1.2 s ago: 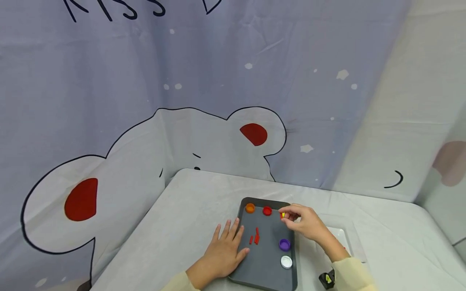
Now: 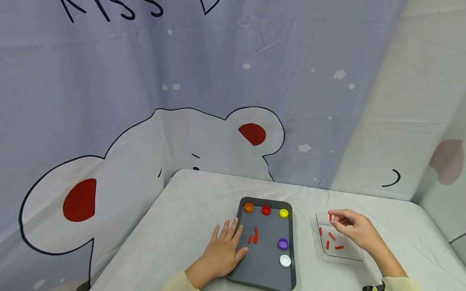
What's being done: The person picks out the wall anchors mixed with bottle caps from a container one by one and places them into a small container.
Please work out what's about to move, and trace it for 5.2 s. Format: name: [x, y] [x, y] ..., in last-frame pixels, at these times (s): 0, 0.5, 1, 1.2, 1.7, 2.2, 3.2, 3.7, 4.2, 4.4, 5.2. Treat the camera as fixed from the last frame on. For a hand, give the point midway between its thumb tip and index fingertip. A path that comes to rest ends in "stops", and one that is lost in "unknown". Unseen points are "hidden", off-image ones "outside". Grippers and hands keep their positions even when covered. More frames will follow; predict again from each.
red wall anchor: [331, 217] [326, 233] stops
red wall anchor: [250, 239] [250, 239] [250, 239] [250, 239] [250, 239] [250, 239] [250, 239] [250, 239] [250, 240] [250, 239] [255, 228]
right hand: [325, 216] [329, 217] [314, 215] [303, 215] [279, 221] [263, 226] [250, 238] [248, 239] [247, 239] [246, 239] [252, 229]

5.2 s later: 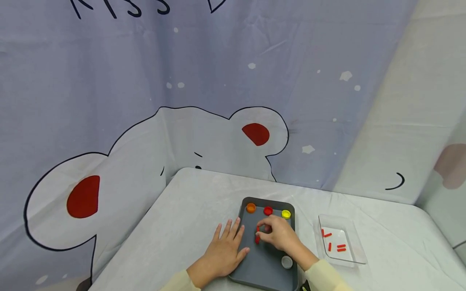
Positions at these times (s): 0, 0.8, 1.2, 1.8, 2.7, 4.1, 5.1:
red wall anchor: [257, 229] [281, 219] [298, 218] [330, 220] [333, 232] stops
right hand: [254, 229] [277, 221] [293, 218] [323, 221] [336, 223] [282, 219] [260, 225]

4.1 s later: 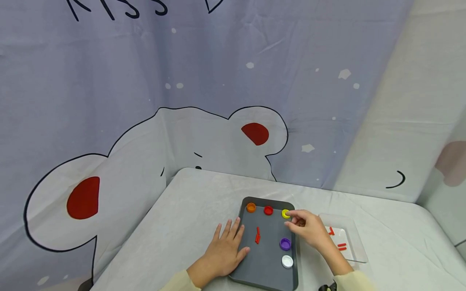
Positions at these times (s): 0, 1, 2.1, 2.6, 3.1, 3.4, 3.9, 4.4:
right hand: [282, 218] [260, 225] [256, 227] stops

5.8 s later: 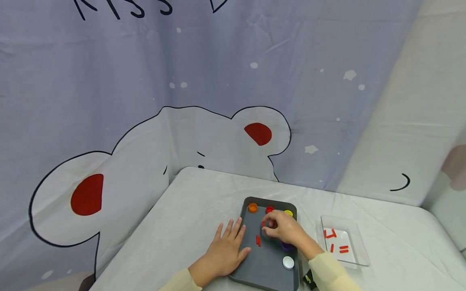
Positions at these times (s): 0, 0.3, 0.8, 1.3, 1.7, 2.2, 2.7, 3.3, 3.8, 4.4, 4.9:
red wall anchor: [263, 224] [277, 222] [308, 224] [336, 228] [349, 230] [337, 243] stops
right hand: [261, 226] [273, 223] [304, 225] [331, 228] [344, 230] [339, 226] [304, 224] [274, 229] [262, 232] [256, 237] [255, 240]

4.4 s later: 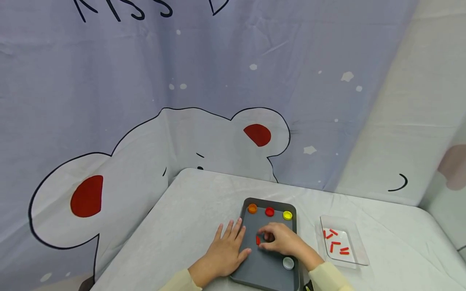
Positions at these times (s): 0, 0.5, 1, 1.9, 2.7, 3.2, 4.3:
red wall anchor: [259, 242] [260, 242] [259, 241] [265, 233] [304, 227] [330, 229] [350, 228]
right hand: [256, 238] [255, 240] [255, 240] [263, 234] [300, 228] [325, 230] [346, 228]

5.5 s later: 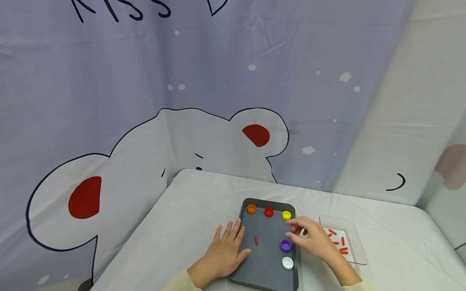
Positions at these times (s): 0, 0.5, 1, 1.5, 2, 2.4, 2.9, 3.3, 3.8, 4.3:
red wall anchor: [256, 241] [256, 241] [256, 241] [256, 241] [257, 241] [257, 240] [265, 232] [291, 226] [329, 225] [345, 230]
right hand: [282, 229] [262, 234] [253, 237] [252, 239] [253, 240] [254, 240] [262, 234] [287, 227] [323, 226] [340, 231]

